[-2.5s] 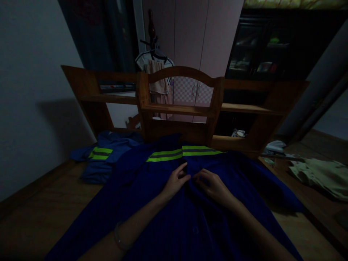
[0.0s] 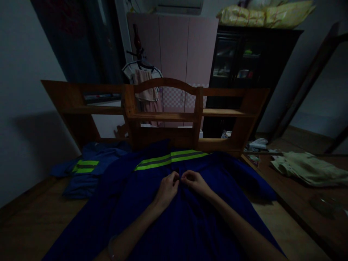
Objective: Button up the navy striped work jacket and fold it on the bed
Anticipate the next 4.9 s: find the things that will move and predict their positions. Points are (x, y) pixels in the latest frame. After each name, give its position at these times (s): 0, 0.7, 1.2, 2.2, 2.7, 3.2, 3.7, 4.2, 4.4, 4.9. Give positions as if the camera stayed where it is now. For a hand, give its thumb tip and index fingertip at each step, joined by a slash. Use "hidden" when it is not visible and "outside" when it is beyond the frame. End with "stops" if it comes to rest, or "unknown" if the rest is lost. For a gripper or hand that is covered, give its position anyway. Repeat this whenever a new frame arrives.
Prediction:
navy striped work jacket: (177, 204) (173, 206) (174, 208) (173, 211) (173, 212) (173, 212) (173, 212) (173, 214) stops
left hand: (178, 181)/(181, 179) (177, 182)/(180, 179) (178, 181)/(178, 178) (178, 178)/(175, 178) (177, 179)/(174, 176) (180, 179)/(174, 172) (180, 181)/(175, 173) stops

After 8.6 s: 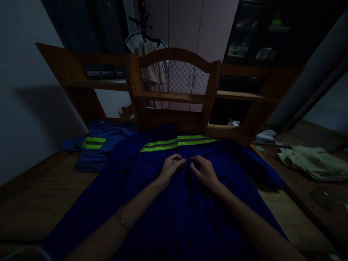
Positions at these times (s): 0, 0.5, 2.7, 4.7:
navy striped work jacket: (181, 194) (180, 194) (175, 188) (174, 202)
left hand: (186, 160)/(183, 160) (187, 159)/(183, 160) (127, 129)/(127, 127) (185, 164)/(178, 170)
right hand: (192, 163)/(189, 160) (192, 163)/(188, 161) (231, 144)/(233, 136) outside/(209, 224)

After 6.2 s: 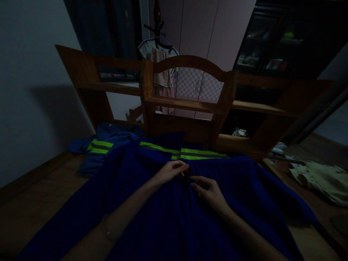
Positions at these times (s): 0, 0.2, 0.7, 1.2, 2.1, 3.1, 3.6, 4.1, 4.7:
navy striped work jacket: (184, 203) (184, 205) (187, 208) (190, 207) (189, 212) stops
left hand: (188, 165)/(187, 171) (187, 186)/(184, 182) (191, 182)/(193, 182) (191, 186)/(192, 181) (196, 184)/(192, 182) (195, 181)/(192, 174) (197, 182)/(192, 175) (197, 182)/(194, 175) (196, 183)/(196, 175)
right hand: (194, 184)/(190, 179) (199, 176)/(196, 176) (199, 179)/(197, 178) (198, 183)/(196, 182) (198, 188)/(197, 184) (199, 185)/(200, 179) (200, 184)/(201, 185) (202, 180)/(201, 182) (201, 180)/(202, 181)

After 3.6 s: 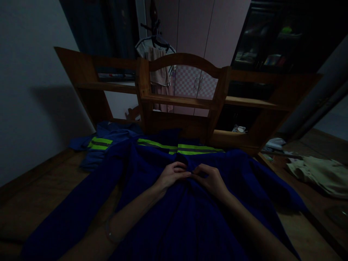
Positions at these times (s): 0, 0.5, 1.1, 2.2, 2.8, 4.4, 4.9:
navy striped work jacket: (184, 200) (184, 201) (184, 201) (184, 202) (185, 203) (181, 207) (181, 205)
left hand: (191, 174)/(187, 168) (191, 174)/(189, 168) (190, 175)/(190, 168) (191, 173)/(191, 168) (192, 175)/(194, 170) (189, 176)/(190, 170) (150, 160)/(157, 157)

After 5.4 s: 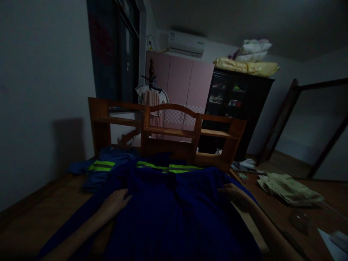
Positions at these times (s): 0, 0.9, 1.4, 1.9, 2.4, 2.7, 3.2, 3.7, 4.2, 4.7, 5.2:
navy striped work jacket: (171, 209) (167, 206) (167, 200) stops
left hand: (132, 195)/(130, 196) (173, 182)/(172, 183) (173, 182)/(172, 185) (173, 182)/(172, 185) (173, 181)/(171, 184) (173, 181)/(171, 184) (171, 184)/(170, 183) (168, 187)/(170, 187) (175, 184)/(175, 184) stops
right hand: (218, 188)/(222, 190) (185, 180)/(182, 179) (180, 189)/(177, 189) (181, 190)/(175, 185) (180, 189)/(175, 186) (180, 189)/(175, 188) (179, 187)/(176, 185) (178, 187)/(173, 186) (178, 183)/(178, 183) stops

